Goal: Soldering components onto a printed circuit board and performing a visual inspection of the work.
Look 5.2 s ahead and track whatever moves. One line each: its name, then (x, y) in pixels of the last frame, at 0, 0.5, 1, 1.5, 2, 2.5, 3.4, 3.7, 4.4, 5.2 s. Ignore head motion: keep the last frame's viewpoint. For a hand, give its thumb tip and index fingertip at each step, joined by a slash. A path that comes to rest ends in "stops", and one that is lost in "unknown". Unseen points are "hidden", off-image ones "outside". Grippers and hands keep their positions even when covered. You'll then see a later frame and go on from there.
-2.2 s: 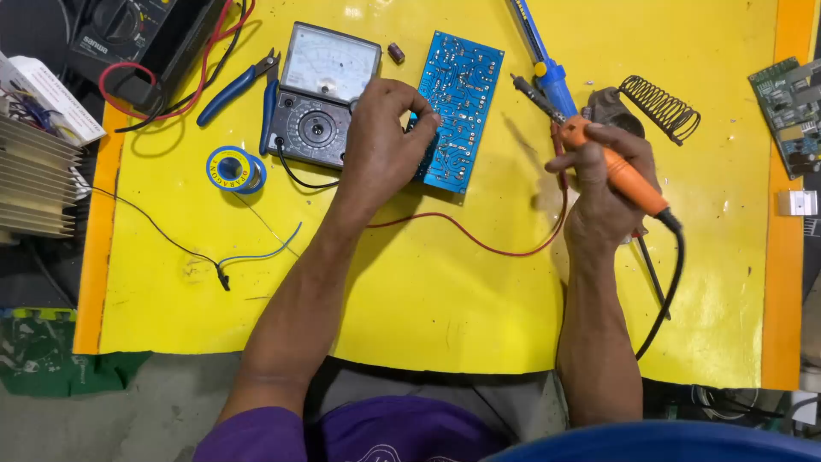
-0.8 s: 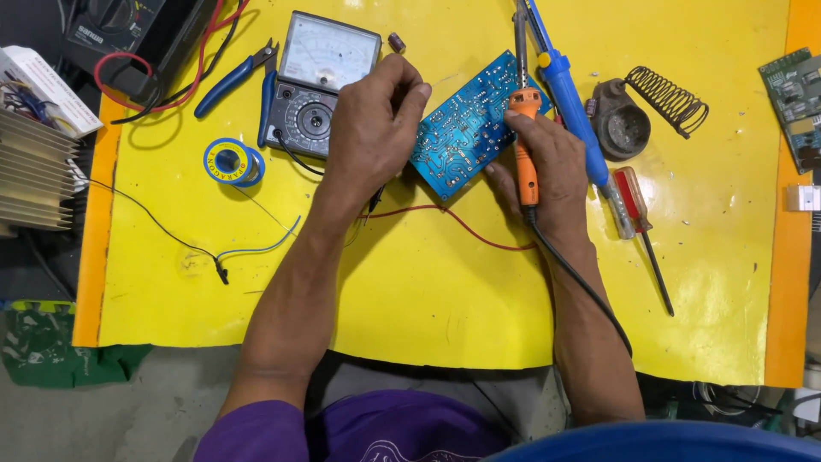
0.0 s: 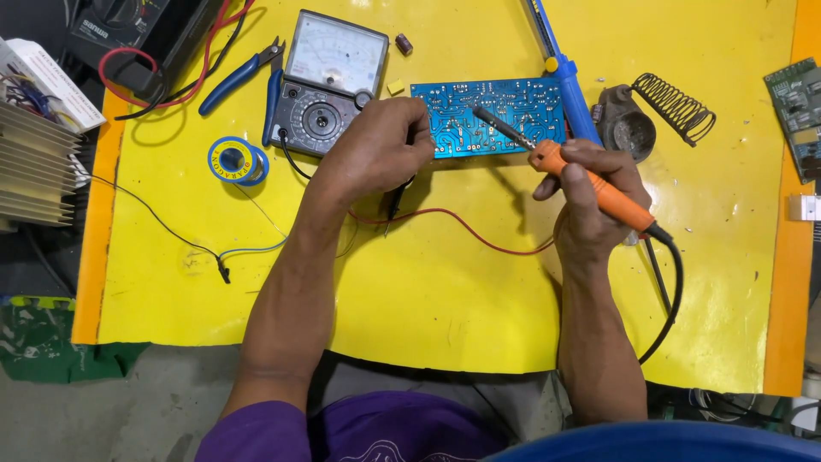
blue printed circuit board: (488, 118) (487, 117) (485, 117) (486, 116) (486, 117) (487, 119) (499, 102) (506, 97) (503, 96) (488, 105)
orange soldering iron: (571, 173) (574, 180) (567, 178) (570, 179) (566, 179) (583, 145) (579, 122) (604, 123) (601, 125) (577, 124)
left hand: (430, 142)/(428, 147) (432, 146)/(426, 151) (433, 144)/(426, 150) (435, 144)/(425, 150) (433, 145)/(425, 151) (415, 93)/(407, 108) (427, 83)/(420, 89) (428, 73)/(425, 80) (425, 72)/(422, 80) (422, 79)/(418, 87)
right hand: (572, 167)/(571, 159) (577, 161)/(574, 175) (568, 164)/(566, 177) (572, 162)/(569, 176) (567, 163)/(564, 177) (566, 151)/(577, 131) (536, 145)/(571, 111) (555, 143)/(595, 114) (554, 143)/(592, 116) (539, 146)/(569, 114)

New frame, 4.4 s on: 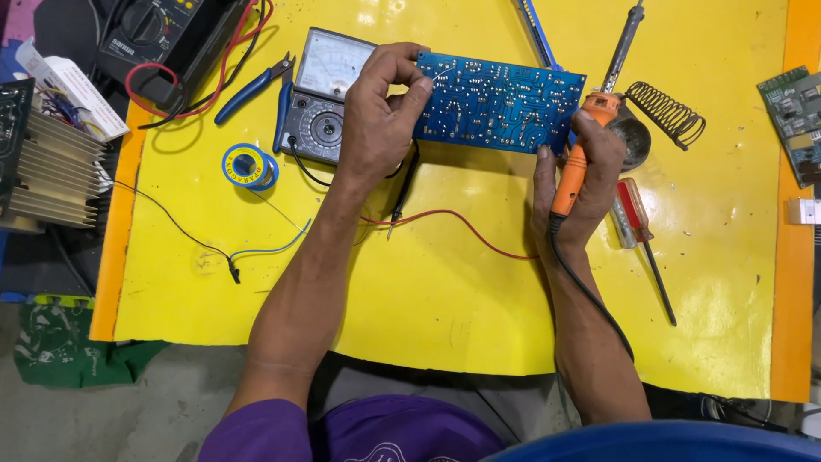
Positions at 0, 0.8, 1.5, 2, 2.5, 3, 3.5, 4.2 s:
blue printed circuit board: (498, 103) (485, 111) (491, 108) (493, 108) (492, 108) (489, 131) stops
orange soldering iron: (591, 128) (570, 129) (578, 129) (580, 130) (579, 130) (586, 151) (778, 234) (702, 171)
left hand: (424, 81)/(422, 89) (423, 89)/(419, 96) (425, 88)/(423, 91) (423, 85)/(421, 86) (424, 85)/(422, 87) (431, 106)/(422, 117) (432, 107)/(423, 119) (450, 171)/(453, 100)
right hand: (548, 147)/(582, 120) (534, 150)/(561, 118) (539, 150)/(571, 119) (541, 151)/(575, 121) (540, 149)/(574, 122) (571, 151)/(574, 135) outside/(792, 214) (569, 172)/(577, 173)

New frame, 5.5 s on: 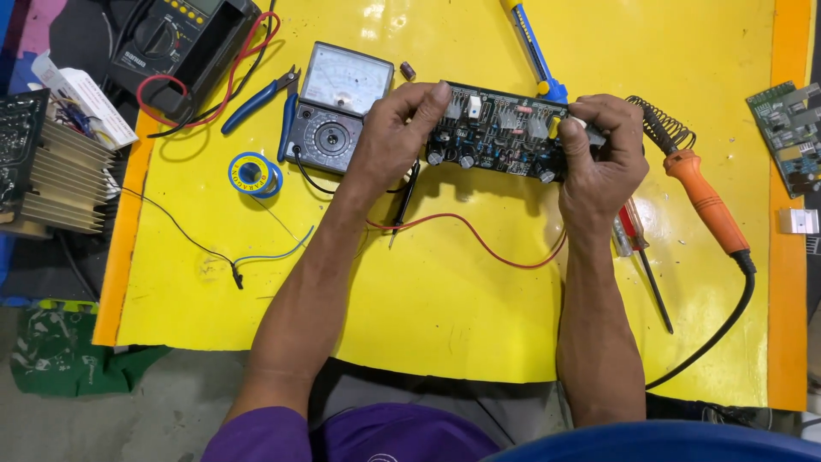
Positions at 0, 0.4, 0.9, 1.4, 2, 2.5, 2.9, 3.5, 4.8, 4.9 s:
blue printed circuit board: (503, 132) (541, 116) (515, 71) (509, 67) (383, 10) (425, 16) (456, 30) (480, 64) (500, 114) (499, 114)
small yellow box capacitor: hidden hidden hidden hidden (402, 108) hidden hidden hidden (586, 119) (586, 118)
left hand: (442, 94)/(454, 108) (456, 115)/(463, 94) (438, 92)/(437, 71) (425, 81)/(431, 72) (362, 52)/(340, 19) (404, 71)/(370, 43) (420, 84)/(357, 38) (446, 103)/(385, 51) (443, 110)/(440, 83) (453, 107)/(451, 77)
right hand: (568, 114)/(576, 111) (617, 113)/(615, 114) (585, 113)/(602, 79) (578, 115)/(569, 88) (530, 132)/(522, 119) (434, 126)/(428, 108) (414, 131)/(410, 123) (572, 129)/(570, 112) (578, 128)/(583, 114) (580, 126)/(585, 112)

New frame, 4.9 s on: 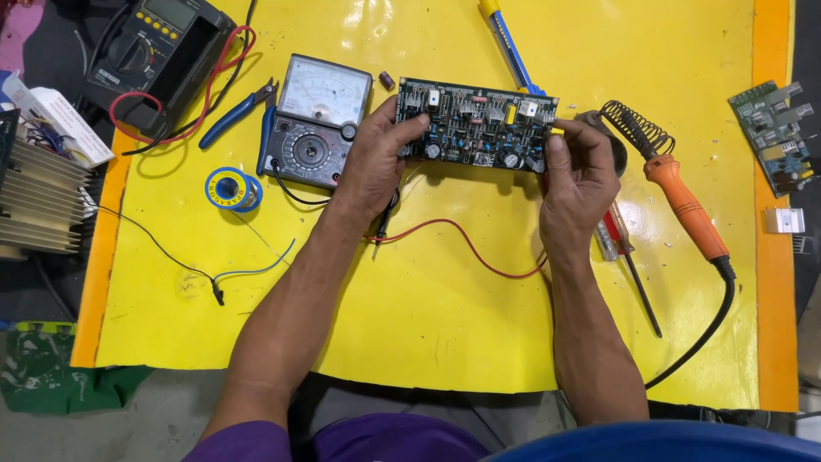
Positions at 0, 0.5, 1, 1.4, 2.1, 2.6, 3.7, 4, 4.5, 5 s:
blue printed circuit board: (476, 126) (482, 130) (502, 145) (507, 148) (495, 148) stops
small yellow box capacitor: (557, 131) (559, 134) (526, 147) (497, 141) (487, 132) (484, 131) (475, 141) stops
left hand: (429, 119)/(428, 89) (435, 130)/(437, 102) (467, 144)/(471, 128) (471, 146)/(476, 124) (464, 139)/(475, 120) (465, 139)/(476, 120) (463, 141)/(476, 133) (463, 143)/(475, 122) (464, 139)/(476, 119) (466, 136)/(473, 129)
right hand: (556, 136)/(560, 122) (553, 140)/(566, 125) (524, 155)/(548, 132) (499, 144)/(509, 128) (499, 132)/(500, 117) (497, 133)/(497, 116) (489, 132)/(498, 122) (492, 136)/(494, 123) (493, 138)/(493, 125) (486, 142)/(488, 128)

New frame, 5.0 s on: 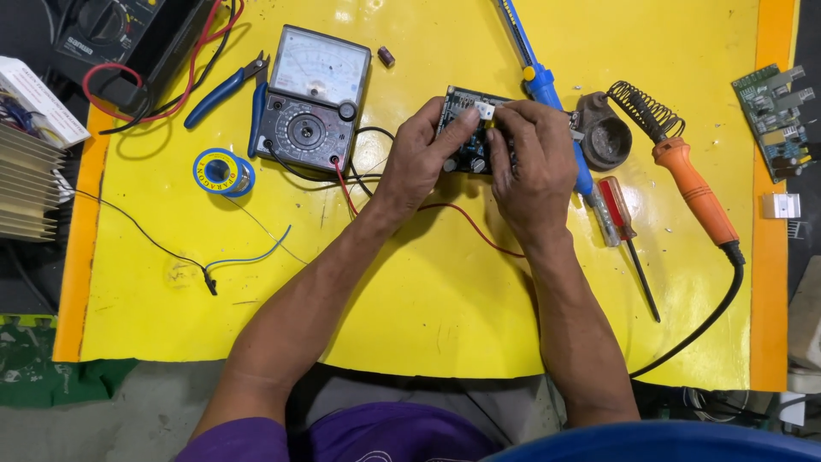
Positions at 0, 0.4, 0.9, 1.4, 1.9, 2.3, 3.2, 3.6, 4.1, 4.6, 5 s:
blue printed circuit board: (505, 135) (513, 119) (516, 103) (512, 101) (515, 93) (527, 76) (520, 85) (527, 83) stops
left hand: (475, 116)/(481, 109) (466, 132)/(467, 113) (466, 149)/(476, 85) (467, 158)/(471, 104) (465, 154)/(464, 104) (476, 149)/(467, 90) (496, 163)/(488, 95) (499, 167)/(490, 93) stops
right hand: (495, 123)/(497, 108) (490, 124)/(493, 106) (497, 128)/(495, 113) (497, 125)/(493, 119) (504, 118)/(497, 111) (510, 125)/(521, 107) (512, 132)/(517, 124) (507, 130)/(516, 127) (519, 129)/(527, 126) (517, 127)/(525, 125) (513, 130)/(518, 127)

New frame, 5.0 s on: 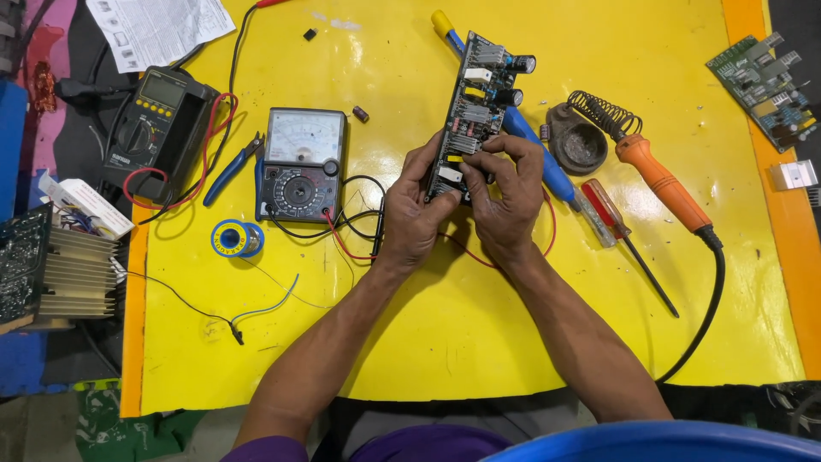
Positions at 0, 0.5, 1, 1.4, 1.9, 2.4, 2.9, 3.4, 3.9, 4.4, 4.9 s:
blue printed circuit board: (472, 119) (462, 117) (459, 120) (459, 120) (453, 128) (442, 120) (451, 118) (465, 115) (463, 116) (461, 120) (456, 122)
small yellow box capacitor: (454, 159) (449, 158) (447, 161) (447, 160) (424, 168) (420, 164) (433, 162) (438, 159) hidden hidden hidden
left hand: (463, 196)/(442, 131) (460, 196)/(438, 129) (458, 200)/(437, 133) (459, 198)/(440, 132) (427, 172)/(419, 141) (413, 166)/(404, 137) (427, 165)/(402, 145) (436, 168)/(427, 156) (436, 171)/(438, 159) (433, 175)/(442, 163) (431, 176)/(441, 164)
right hand: (468, 159)/(471, 156) (462, 162)/(463, 154) (457, 163)/(457, 160) (456, 163)/(457, 161) (432, 177)/(430, 170) (438, 187)/(455, 140) (445, 183)/(462, 139) (448, 180)/(475, 136) (451, 183)/(474, 142) (452, 186)/(474, 147) (451, 188)/(468, 150)

